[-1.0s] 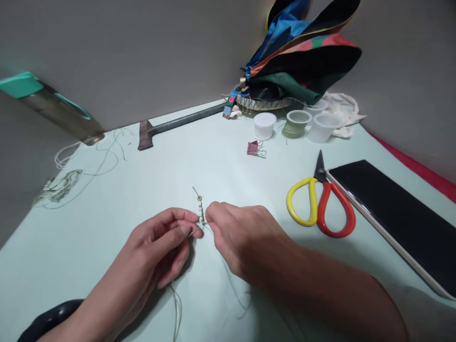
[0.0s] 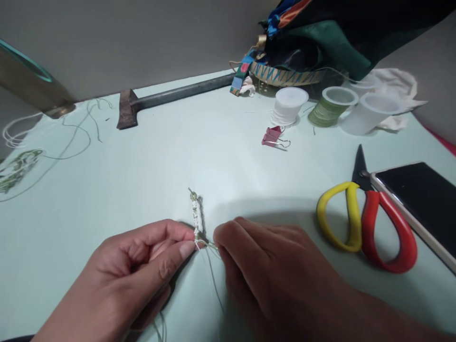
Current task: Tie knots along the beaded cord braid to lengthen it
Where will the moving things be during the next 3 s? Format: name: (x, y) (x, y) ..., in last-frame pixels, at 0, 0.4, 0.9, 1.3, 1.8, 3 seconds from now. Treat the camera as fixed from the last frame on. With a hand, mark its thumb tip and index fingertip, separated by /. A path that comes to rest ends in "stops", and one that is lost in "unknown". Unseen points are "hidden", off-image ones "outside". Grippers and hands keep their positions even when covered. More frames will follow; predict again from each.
green and white beaded cord braid: (196, 220) (196, 220) (194, 222) (194, 221) (186, 243) (193, 221)
left hand: (192, 240)/(190, 250) (190, 224)/(195, 238) (197, 226)/(195, 243) (201, 232)/(191, 263) (198, 231)/(201, 225) (191, 242)/(189, 261)
right hand: (234, 269)/(238, 292) (214, 262)/(218, 290) (215, 277)/(205, 320) (217, 288)/(214, 297) unknown

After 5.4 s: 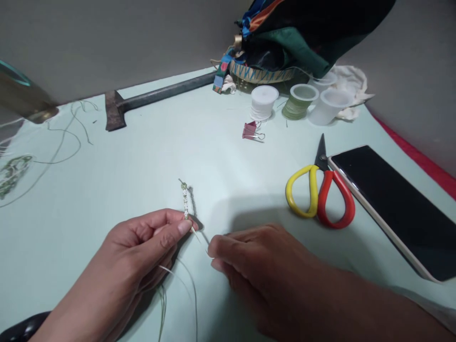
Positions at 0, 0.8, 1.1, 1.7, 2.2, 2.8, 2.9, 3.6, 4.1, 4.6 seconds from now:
green and white beaded cord braid: (186, 205) (183, 207) (182, 208) (181, 208) (181, 207) (182, 207) (182, 207) (181, 208) (184, 208) (191, 214)
left hand: (195, 219)/(192, 238) (195, 220)/(186, 239) (194, 218)/(185, 242) (194, 222)/(184, 241) (200, 220)/(185, 245) (194, 226)/(186, 247) (194, 225)/(188, 241) (195, 220)/(184, 240) (185, 230)/(185, 220) (199, 266)/(206, 263)
right hand: (232, 273)/(234, 285) (201, 230)/(203, 237) (207, 226)/(207, 241) (207, 224)/(206, 231) (211, 216)/(209, 229) (208, 226)/(207, 235) (210, 226)/(211, 238) (215, 218)/(216, 232) (215, 223)/(209, 228) (220, 238)/(217, 251)

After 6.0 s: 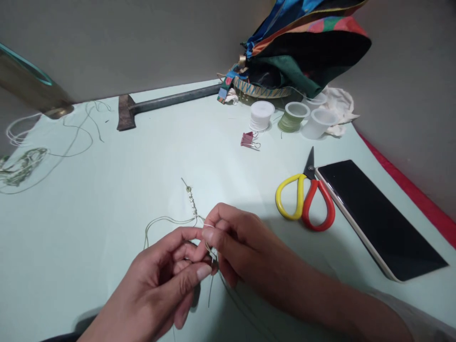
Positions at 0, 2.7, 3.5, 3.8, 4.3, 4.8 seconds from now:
right hand: (204, 231)/(207, 247) (215, 246)/(218, 255) (214, 252)/(213, 265) (224, 264)/(222, 278) (207, 249)/(214, 263) (212, 235)/(221, 254)

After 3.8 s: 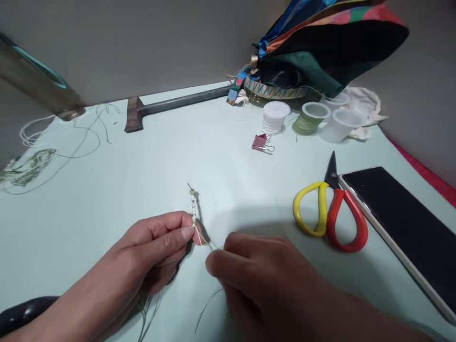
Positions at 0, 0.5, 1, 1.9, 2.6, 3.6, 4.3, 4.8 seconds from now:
left hand: (203, 223)/(192, 256) (209, 231)/(190, 256) (205, 243)/(192, 254) (207, 221)/(194, 251) (207, 227)/(195, 255) (206, 238)/(189, 253) (196, 216)/(189, 255) (205, 240)/(191, 253)
right hand: (235, 287)/(233, 308) (215, 269)/(223, 286) (221, 251)/(231, 275) (239, 235)/(240, 269) (245, 205)/(236, 221) (228, 221)/(223, 235) (195, 338)/outside (223, 260)/(219, 284)

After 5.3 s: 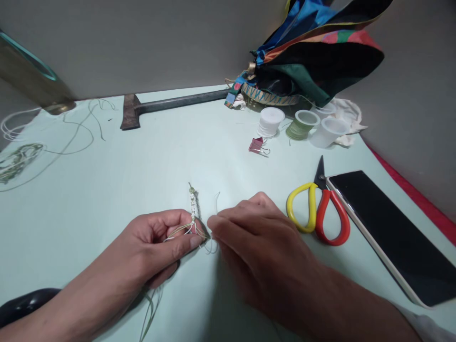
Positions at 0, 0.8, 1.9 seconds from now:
left hand: (205, 243)/(191, 255) (208, 228)/(195, 253) (195, 244)/(206, 247)

